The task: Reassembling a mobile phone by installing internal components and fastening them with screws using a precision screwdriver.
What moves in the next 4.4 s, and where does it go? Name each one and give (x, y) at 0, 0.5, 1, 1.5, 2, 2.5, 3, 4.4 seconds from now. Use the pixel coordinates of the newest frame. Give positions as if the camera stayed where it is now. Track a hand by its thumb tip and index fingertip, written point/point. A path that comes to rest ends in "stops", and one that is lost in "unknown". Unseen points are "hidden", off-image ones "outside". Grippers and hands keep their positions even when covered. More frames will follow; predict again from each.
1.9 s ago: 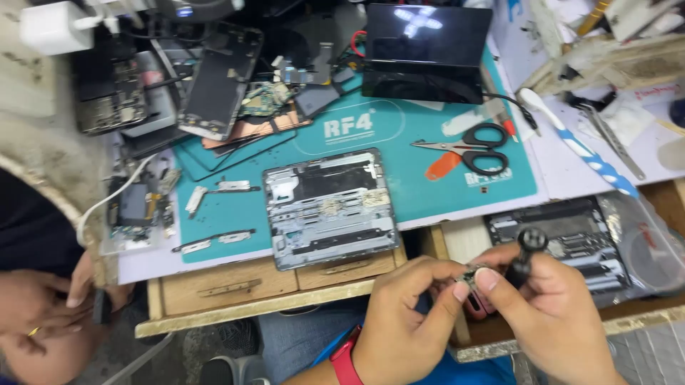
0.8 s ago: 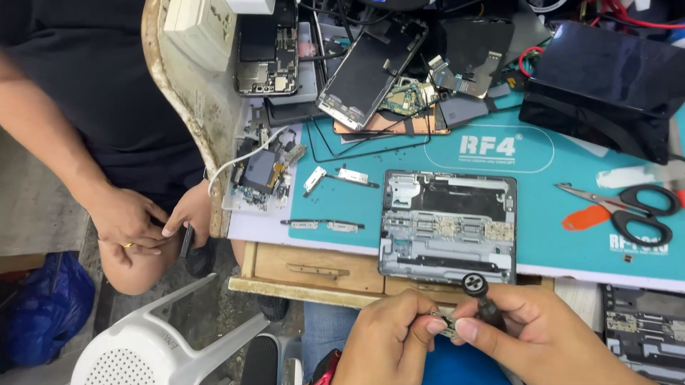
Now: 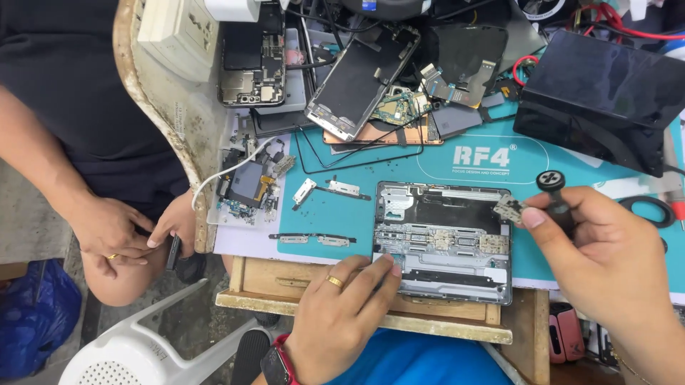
black precision screwdriver: (559, 205) (424, 230) (410, 234) (412, 239) (433, 326) (417, 315) (449, 319) (449, 312)
small metal hinge piece: (510, 211) (451, 229) (396, 246) (393, 248) (397, 246) (396, 245) (402, 245) (396, 252)
left hand: (384, 286)/(396, 268) (402, 303)/(387, 278) (399, 303)/(373, 278) (403, 304)/(379, 268) (406, 302)/(389, 257) (404, 297)/(392, 257) (414, 314)/(394, 252) (359, 250)/(380, 249)
right hand: (530, 213)/(534, 205) (423, 241)/(423, 230) (407, 241)/(412, 231) (413, 245)/(409, 233) (440, 291)/(413, 269) (436, 284)/(414, 272) (468, 284)/(440, 275) (472, 272)/(438, 270)

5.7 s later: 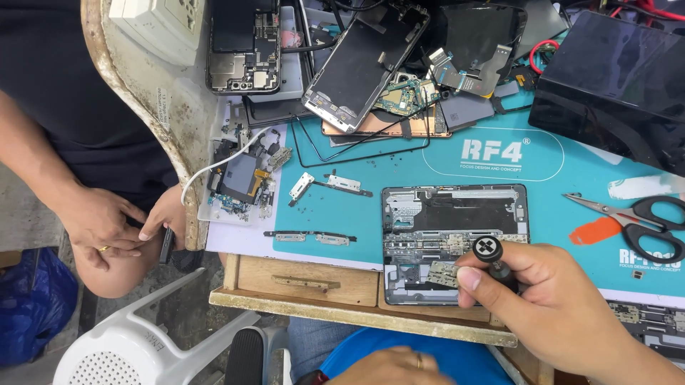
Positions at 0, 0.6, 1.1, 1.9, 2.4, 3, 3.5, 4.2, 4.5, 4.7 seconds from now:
black precision screwdriver: (498, 267) (434, 236) (424, 235) (533, 210) (484, 159) (455, 147) (445, 145) (445, 144) (447, 145) (460, 146)
small metal hinge piece: (443, 275) (403, 248) (401, 246) (406, 241) (404, 246) (393, 245) stops
left hand: outside (415, 340)/(401, 331) (411, 312)/(389, 250) (413, 308)/(395, 252) (417, 320)/(402, 250) (386, 281)/(380, 249) (387, 280)/(379, 249) (389, 278)/(378, 249) (386, 278)/(378, 249) (383, 273)/(377, 247)
right hand: (463, 273)/(458, 285) (422, 246)/(436, 261) (418, 245)/(425, 237) (506, 215)/(481, 215) (482, 163)/(502, 136) (458, 151)/(472, 135) (446, 149)/(460, 132) (449, 148)/(459, 130) (452, 149)/(461, 131) (468, 151)/(479, 133)

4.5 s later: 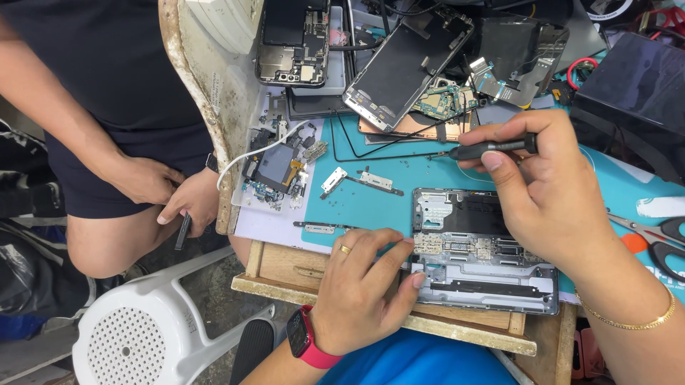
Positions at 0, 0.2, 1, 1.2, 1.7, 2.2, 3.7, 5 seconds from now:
black precision screwdriver: (487, 149) (501, 151) (522, 249) (526, 250) (524, 249) (524, 248) (500, 252) (482, 243)
left hand: (419, 273)/(410, 245) (416, 269)/(410, 244) (447, 241)/(442, 233) (445, 238)/(440, 237) (444, 238)/(440, 235) (444, 238)/(440, 234) (409, 250)/(424, 262) (408, 250)/(425, 263)
right hand: (491, 153)/(503, 136) (508, 156)/(521, 140) (529, 258)/(552, 232) (532, 257)/(563, 232) (531, 256)/(561, 234) (531, 255)/(561, 234) (507, 263)/(519, 228) (459, 260)/(485, 236)

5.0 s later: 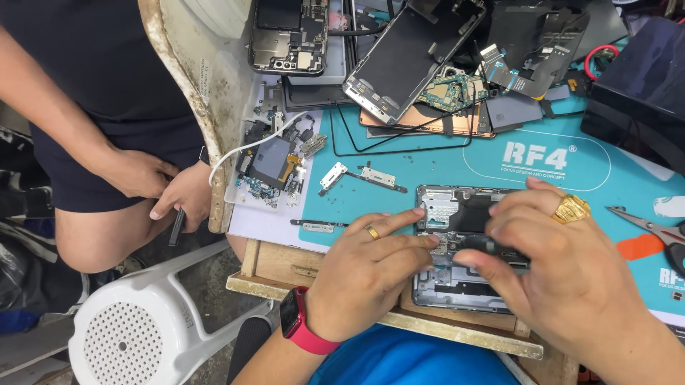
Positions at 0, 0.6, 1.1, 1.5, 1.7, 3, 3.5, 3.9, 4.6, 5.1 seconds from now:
black precision screwdriver: (492, 247) (503, 248) (514, 266) (510, 264) (510, 263) (482, 253) (484, 255) (490, 253) (493, 259) (504, 255)
left hand: (411, 252)/(429, 265) (427, 259)/(428, 262) (429, 260)/(428, 257) (430, 261)/(429, 258) (429, 260)/(428, 257) (413, 247)/(421, 248) (418, 244)/(415, 245) (425, 248)/(417, 249) stops
right hand: (466, 264)/(497, 240) (488, 260)/(513, 235) (505, 278)/(553, 256) (500, 277)/(547, 254) (500, 277)/(547, 254) (462, 272)/(480, 232) (459, 278)/(484, 241) (471, 269)/(486, 238) (480, 273)/(510, 239) (489, 271)/(531, 235)

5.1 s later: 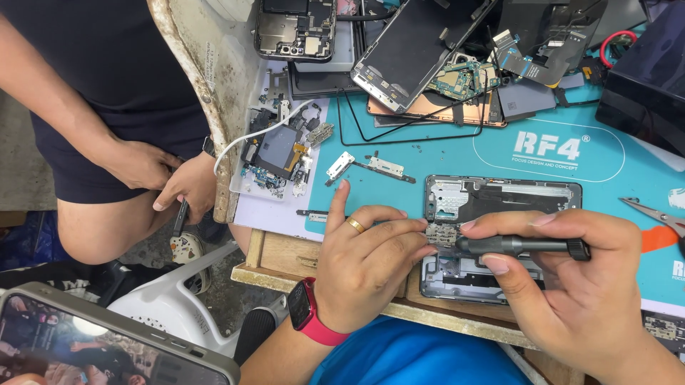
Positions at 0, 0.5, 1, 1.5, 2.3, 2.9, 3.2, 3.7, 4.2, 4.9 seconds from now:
black precision screwdriver: (514, 245) (550, 255) outside hidden hidden (664, 345) (554, 259) (538, 257) stops
small metal hinge piece: (441, 234) (440, 235) (439, 250) (458, 247) (446, 242) (459, 242) (451, 239) stops
smartphone in grey case: (112, 348) (112, 348) outside outside (665, 333) hidden hidden hidden hidden hidden
left hand: (433, 243)/(423, 244) (427, 241)/(420, 244) (420, 247)/(410, 247) (431, 249)/(422, 254) (433, 245)/(425, 251) (458, 249)/(449, 250) (453, 250)/(441, 250) (450, 248)/(440, 249) (446, 247)/(443, 250) (447, 240)/(437, 245)
right hand: (498, 262)/(543, 224) (512, 270)/(522, 220) outside outside outside (672, 339)/(670, 301) (550, 268)/(602, 241) (537, 267)/(581, 240) (537, 269)/(583, 243) (533, 271)/(584, 249)

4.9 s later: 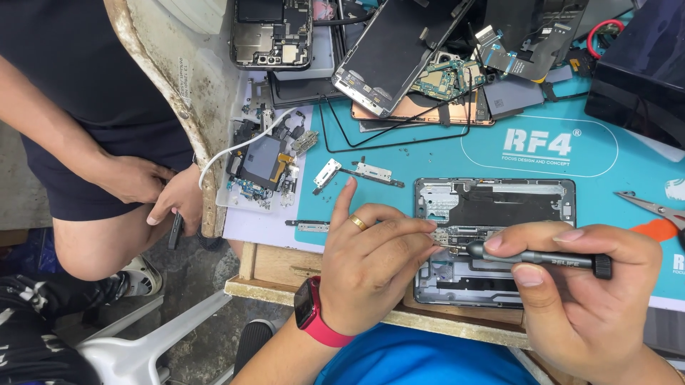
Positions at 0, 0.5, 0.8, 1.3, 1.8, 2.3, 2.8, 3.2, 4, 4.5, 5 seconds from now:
black precision screwdriver: (532, 258) (534, 256) (532, 257) (531, 253) (532, 255) (533, 257) (505, 261) (486, 258) (449, 246) (441, 252) (473, 254)
left hand: (439, 241)/(428, 247) (439, 241)/(430, 247) (438, 240)/(431, 247) (439, 241)/(430, 247) (442, 242)/(430, 247) (417, 229)/(410, 236) (410, 224)/(404, 231) (407, 225)/(400, 225) (377, 225)/(381, 227) (377, 223)/(371, 232) (398, 232)/(391, 237)
right hand: (525, 269)/(575, 246) (528, 269)/(576, 245) (526, 268)/(574, 244) (525, 265)/(570, 237) (524, 266)/(573, 240) (524, 265)/(572, 227) (501, 273)/(533, 235) (482, 266)/(501, 231) (439, 262)/(444, 226) (427, 263)/(442, 239) (455, 264)/(472, 233)

